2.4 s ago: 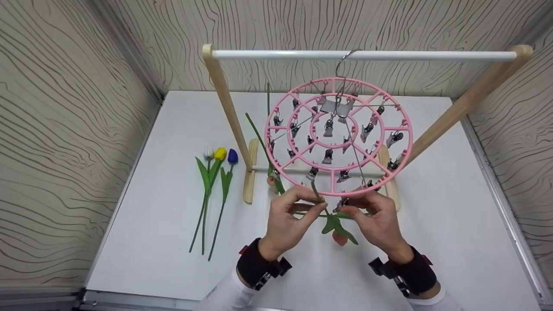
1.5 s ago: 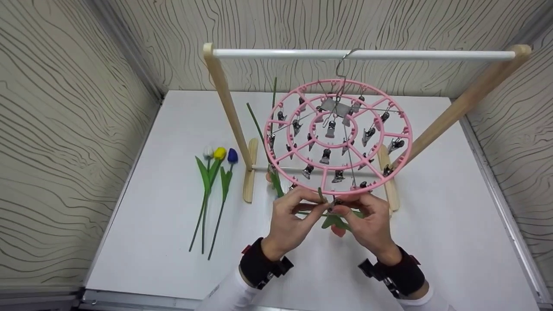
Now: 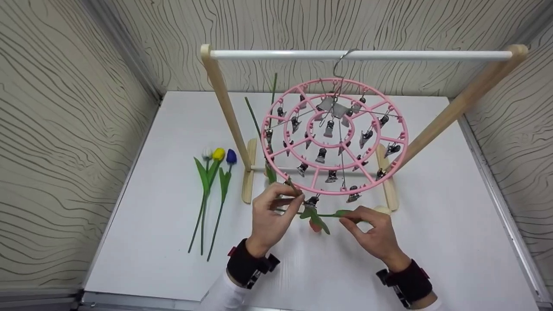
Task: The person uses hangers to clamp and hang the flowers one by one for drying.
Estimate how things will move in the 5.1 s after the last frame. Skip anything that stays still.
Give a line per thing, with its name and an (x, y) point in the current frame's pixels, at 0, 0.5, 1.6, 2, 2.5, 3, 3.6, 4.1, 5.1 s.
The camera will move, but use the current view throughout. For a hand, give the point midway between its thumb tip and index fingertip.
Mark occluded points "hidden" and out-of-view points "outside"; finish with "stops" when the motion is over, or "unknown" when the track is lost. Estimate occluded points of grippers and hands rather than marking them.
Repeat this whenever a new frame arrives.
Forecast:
red tulip: (308, 212) (298, 206) (284, 197) (286, 199) (288, 198) (294, 199) stops
cream tulip: (333, 215) (333, 215) (337, 222) (343, 227) (344, 232) (342, 233) (338, 233) (335, 231) (331, 229)
left hand: (308, 203) (296, 198) (284, 190) (284, 189) (285, 188) (287, 195) (323, 225) (332, 228) (330, 222)
right hand: (347, 227) (335, 227) (334, 231) (340, 236) (344, 239) (343, 240) (341, 239) (342, 240) (389, 210)

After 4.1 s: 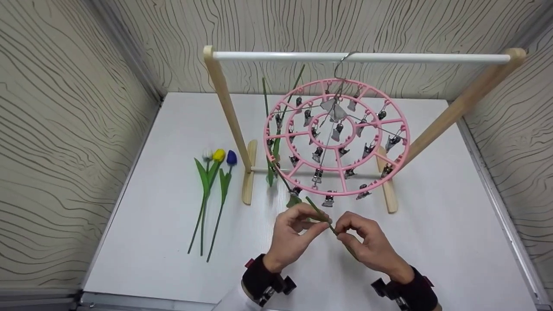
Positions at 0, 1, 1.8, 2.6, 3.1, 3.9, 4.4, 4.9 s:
cream tulip: (334, 230) (331, 227) (329, 224) (329, 220) (327, 216) (326, 212) stops
left hand: (332, 228) (330, 222) (329, 222) (327, 218) (325, 212) (321, 208) stops
right hand: (341, 241) (388, 211) (376, 195) (366, 208) (350, 213) (339, 216) stops

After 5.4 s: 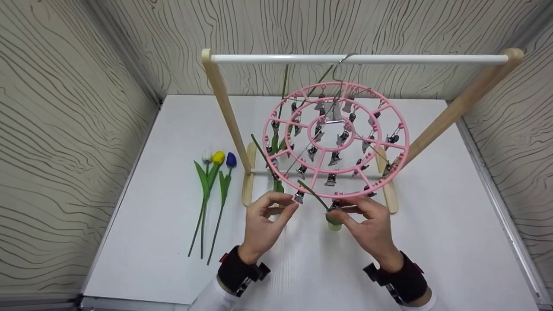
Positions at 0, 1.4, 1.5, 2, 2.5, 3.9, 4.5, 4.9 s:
cream tulip: (329, 210) (360, 197) stops
blue tulip: (222, 206) (222, 206) (222, 206) (222, 206) (227, 212) (228, 234) (262, 236) (287, 239)
left hand: (301, 210) (228, 223) (228, 225) (226, 224) (226, 233) (216, 240) (249, 239) (273, 242)
right hand: (339, 214) (369, 219) (371, 220) (375, 225) (368, 232) (337, 245) (319, 248) (303, 253)

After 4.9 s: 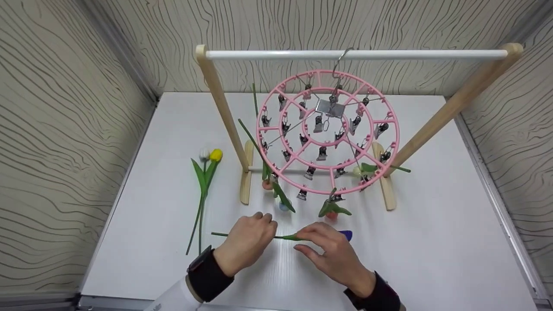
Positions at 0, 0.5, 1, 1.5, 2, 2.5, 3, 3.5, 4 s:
blue tulip: (283, 238) (301, 241) (316, 239) (324, 235) (321, 231) (320, 226) (312, 230) (281, 222) (258, 213)
left hand: (271, 240) (290, 242) (294, 244) (299, 232) (317, 229) (324, 224) (314, 225) (284, 218) (260, 210)
right hand: (301, 251) (304, 250) (317, 248) (332, 244) (328, 241) (326, 239) (320, 239) (307, 230) (279, 212)

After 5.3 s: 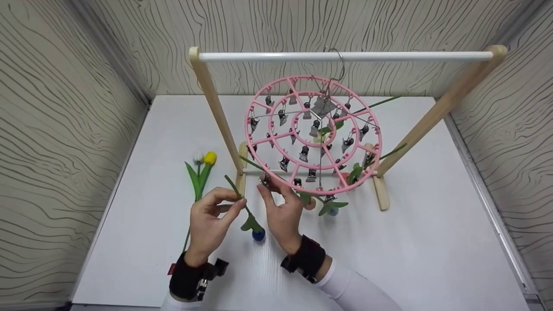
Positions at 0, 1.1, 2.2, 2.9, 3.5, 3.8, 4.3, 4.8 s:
blue tulip: (248, 212) (265, 214) (284, 217) (297, 215) (307, 214) (312, 214) (321, 215) (331, 214)
left hand: (250, 208) (269, 211) (289, 214) (304, 213) (315, 213) (318, 214) (299, 216) (250, 203)
right hand: (268, 188) (300, 205) (308, 210) (318, 214) (321, 212) (325, 213) (335, 213) (345, 212)

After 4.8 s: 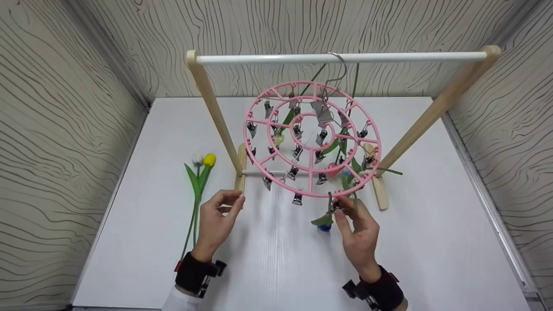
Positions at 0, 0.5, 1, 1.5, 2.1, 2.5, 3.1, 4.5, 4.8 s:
yellow tulip: (195, 204) (195, 204) (195, 204) (196, 204) (193, 201) (188, 207) (188, 216) (259, 232) (272, 234)
left hand: (250, 203) (216, 210) (200, 221) (200, 225) (196, 222) (185, 230) (183, 235) (254, 240) (265, 241)
right hand: (343, 211) (355, 209) (361, 217) (364, 223) (360, 227) (357, 228) (354, 230) (284, 243) (282, 244)

